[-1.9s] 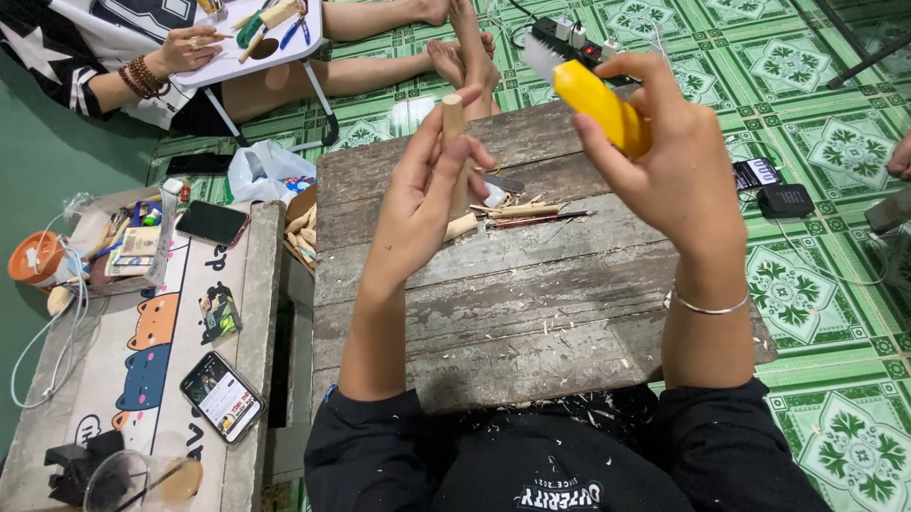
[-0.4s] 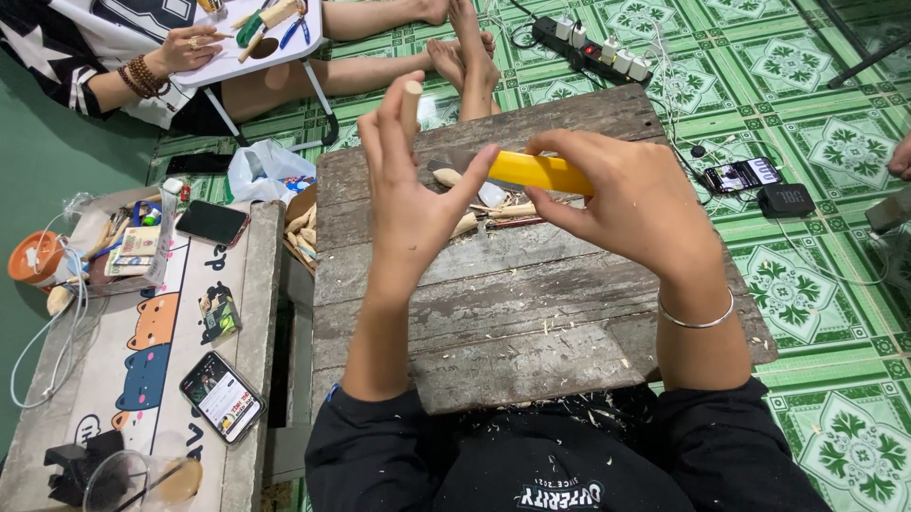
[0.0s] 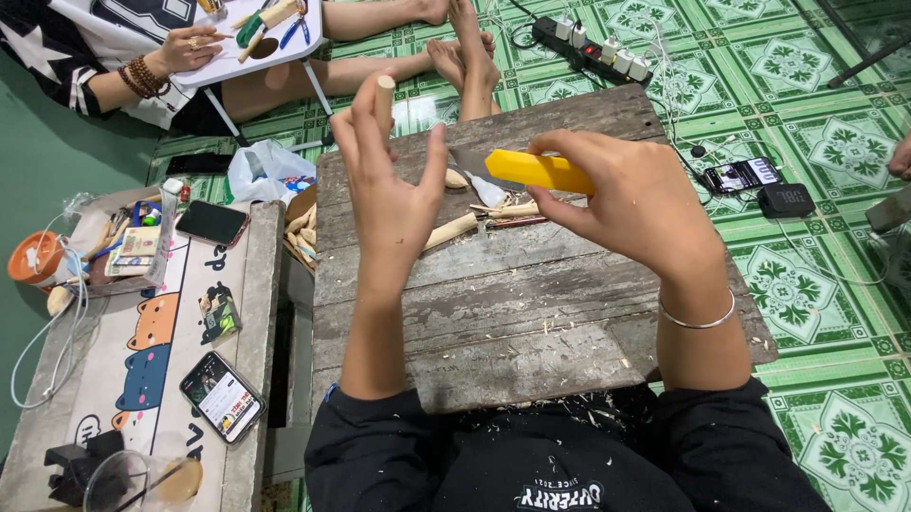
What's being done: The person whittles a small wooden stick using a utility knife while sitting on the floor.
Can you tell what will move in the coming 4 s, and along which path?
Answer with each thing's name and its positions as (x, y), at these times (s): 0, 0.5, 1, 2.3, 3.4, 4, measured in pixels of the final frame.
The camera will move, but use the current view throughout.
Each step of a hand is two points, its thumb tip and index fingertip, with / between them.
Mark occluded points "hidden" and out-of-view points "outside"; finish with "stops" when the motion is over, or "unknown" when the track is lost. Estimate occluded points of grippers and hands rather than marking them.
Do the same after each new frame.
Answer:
small wooden stick: (383, 111) (409, 142) (460, 161) (462, 143) (473, 164) (464, 171)
yellow utility knife: (532, 169) (584, 146) (539, 172) (531, 163) (541, 162) (553, 164)
left hand: (437, 131)/(383, 75) (451, 140)/(452, 114) (500, 190)/(494, 175) (507, 182)/(501, 131) (507, 192)/(508, 145) (487, 193)/(502, 166)
right hand: (537, 186)/(539, 145) (579, 163)/(592, 116) (525, 186)/(534, 150) (517, 176)/(524, 135) (529, 176)/(531, 130) (544, 185)/(542, 135)

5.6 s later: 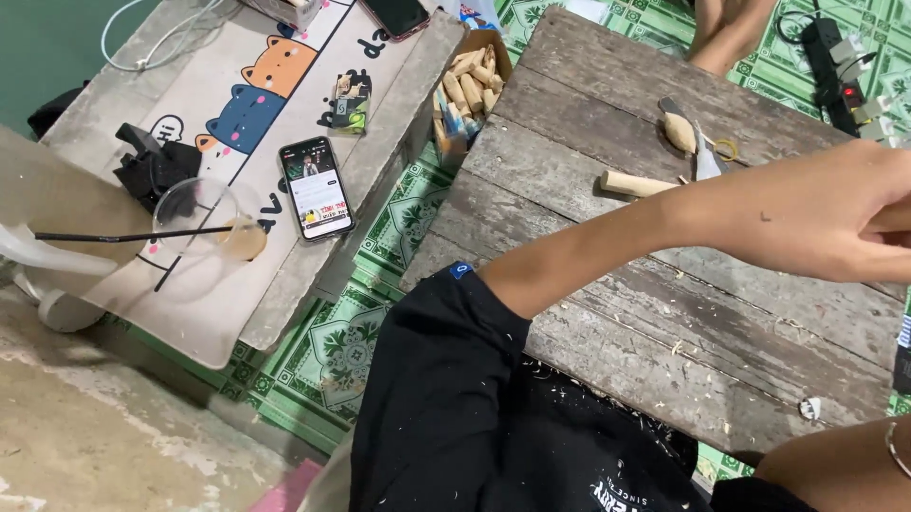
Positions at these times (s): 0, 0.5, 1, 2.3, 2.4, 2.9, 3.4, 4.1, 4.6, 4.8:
small wooden stick: hidden (909, 206) outside outside outside outside outside outside outside outside
left hand: outside/(889, 243) outside outside outside outside outside outside outside outside outside

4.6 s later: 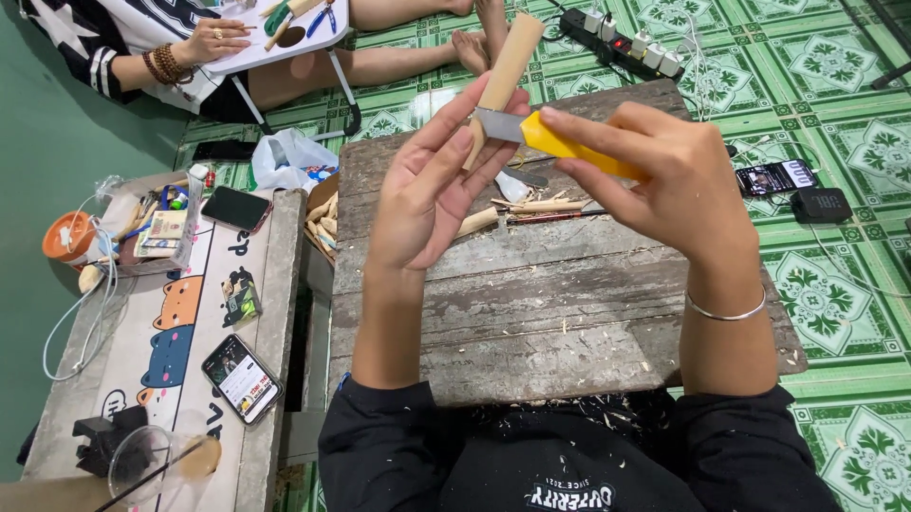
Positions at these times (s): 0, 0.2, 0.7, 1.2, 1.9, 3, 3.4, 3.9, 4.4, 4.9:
small wooden stick: (500, 90) (506, 88) (512, 87) (497, 99) (519, 98) (518, 93) (518, 92) (529, 87) (522, 92) (513, 73)
yellow utility knife: (569, 145) (578, 137) (587, 132) (833, 38) (582, 166) (584, 140) (591, 133) (589, 147) (577, 145) (560, 137)
left hand: (470, 140)/(487, 79) (476, 137)/(492, 79) (481, 150)/(497, 87) (467, 151)/(484, 79) (484, 144)/(507, 82) (487, 135)/(509, 83) (488, 136)/(506, 87) (499, 147)/(518, 85) (516, 150)/(510, 90) (493, 140)/(473, 93)
right hand: (559, 163)/(549, 113) (569, 155)/(557, 107) (630, 108)/(634, 70) (803, 28)/outside (573, 184)/(556, 134) (577, 148)/(563, 107) (579, 144)/(571, 100) (582, 161)/(570, 114) (566, 152)/(564, 104) (546, 147)/(549, 96)

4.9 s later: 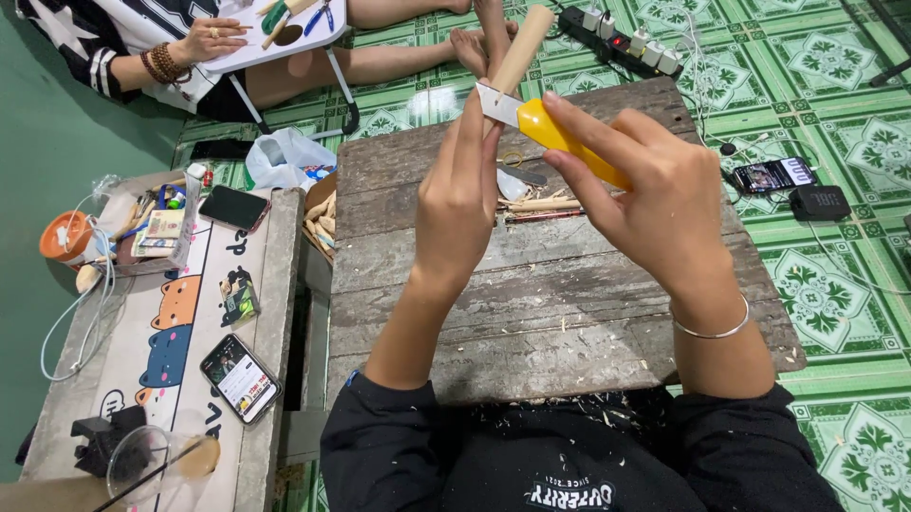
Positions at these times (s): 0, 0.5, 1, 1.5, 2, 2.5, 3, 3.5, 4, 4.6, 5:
small wooden stick: (514, 71) (509, 72) (521, 95) (521, 86) (532, 86) (503, 77) (503, 79) (509, 107) (517, 104) (516, 110) (494, 110)
yellow utility knife: (562, 137) (563, 129) (668, 98) (589, 160) (572, 162) (544, 150) (544, 141) (704, 65) (573, 160) (603, 119) (619, 128)
left hand: (494, 139)/(474, 92) (491, 148)/(471, 93) (501, 164)/(486, 112) (499, 157)/(482, 109) (500, 154)/(492, 105) (479, 148)/(468, 99) (479, 154)/(469, 98) (489, 175)/(472, 123) (487, 172)/(476, 126) (493, 172)/(480, 122) (481, 162)/(455, 123)
right hand: (548, 146)/(550, 95) (548, 139)/(555, 88) (642, 109)/(662, 45) (569, 178)/(562, 116) (565, 188)/(597, 187) (533, 165)/(573, 149) (529, 154)/(579, 143) (691, 67)/(694, 111) (549, 169)/(584, 167) (579, 118)/(599, 126) (598, 132)/(613, 135)

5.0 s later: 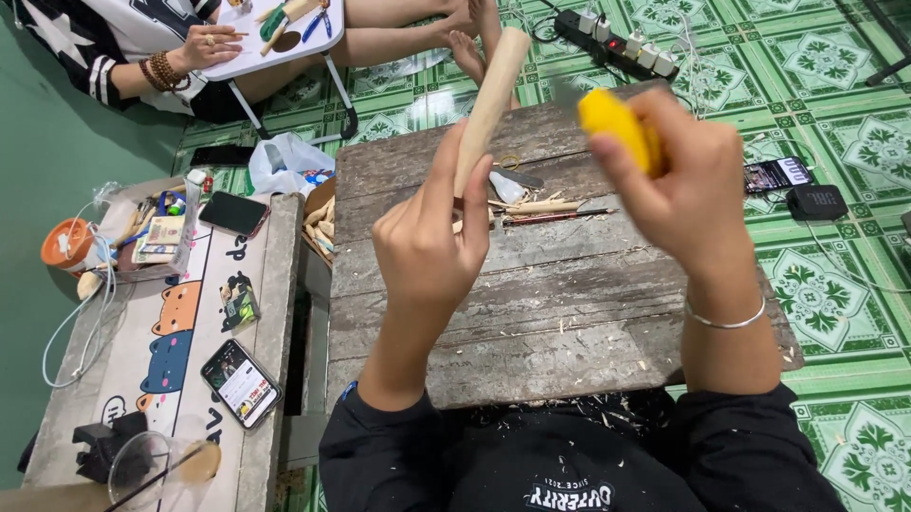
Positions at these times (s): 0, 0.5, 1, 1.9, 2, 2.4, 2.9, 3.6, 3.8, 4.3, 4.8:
small wooden stick: (490, 111) (514, 112) (514, 110) (523, 124) (520, 126) (522, 125) (521, 134) (529, 145) (520, 133) stops
yellow utility knife: (615, 128) (570, 149) (570, 142) (747, 37) (650, 109) (582, 170) (578, 176) (635, 138) (614, 137) (576, 172) (568, 185)
left hand: (478, 163)/(451, 124) (494, 175)/(490, 119) (497, 173)/(493, 119) (492, 178)/(506, 138) (490, 180)/(503, 137) (492, 185)/(499, 135) (496, 198)/(495, 137) (503, 205)/(500, 149) (500, 194)/(498, 131) stops
right hand: (594, 132)/(609, 135) (542, 157)/(577, 151) (545, 147)/(579, 145) (723, 39)/(721, 46) (628, 109)/(673, 20) (554, 177)/(614, 47) (547, 183)/(589, 72) (592, 149)/(627, 39) (583, 158)/(613, 60) (545, 174)/(637, 41) (540, 193)/(594, 68)

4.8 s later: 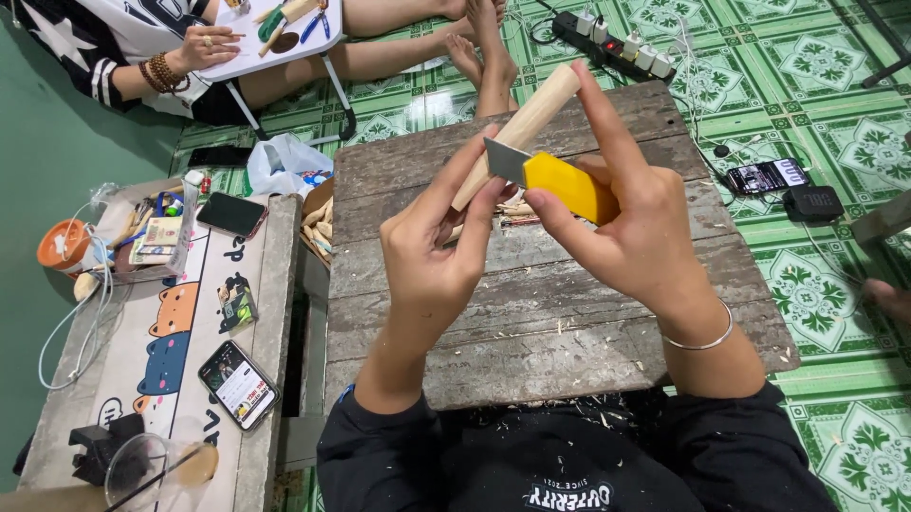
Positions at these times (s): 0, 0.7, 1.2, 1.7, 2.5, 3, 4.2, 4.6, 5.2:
small wooden stick: (515, 138) (525, 142) (527, 145) (500, 158) (507, 151) (502, 153) (505, 160) (507, 161) (499, 156)
yellow utility knife: (562, 185) (570, 179) (574, 179) (593, 181) (568, 186) (562, 186) (583, 182) (561, 202) (558, 199)
left hand: (498, 193)/(486, 134) (503, 202)/(493, 144) (511, 203)/(496, 149) (491, 214)/(470, 152) (495, 204)/(482, 146) (490, 209)/(479, 146) (490, 214)/(481, 154) (494, 215)/(478, 160) (490, 208)/(474, 153)
right hand: (535, 193)/(588, 67) (543, 185)/(593, 76) (545, 181)/(594, 74) (565, 189)/(626, 51) (549, 197)/(572, 74) (535, 192)/(567, 84) (563, 191)/(600, 69) (533, 212)/(577, 87) (540, 213)/(567, 90)

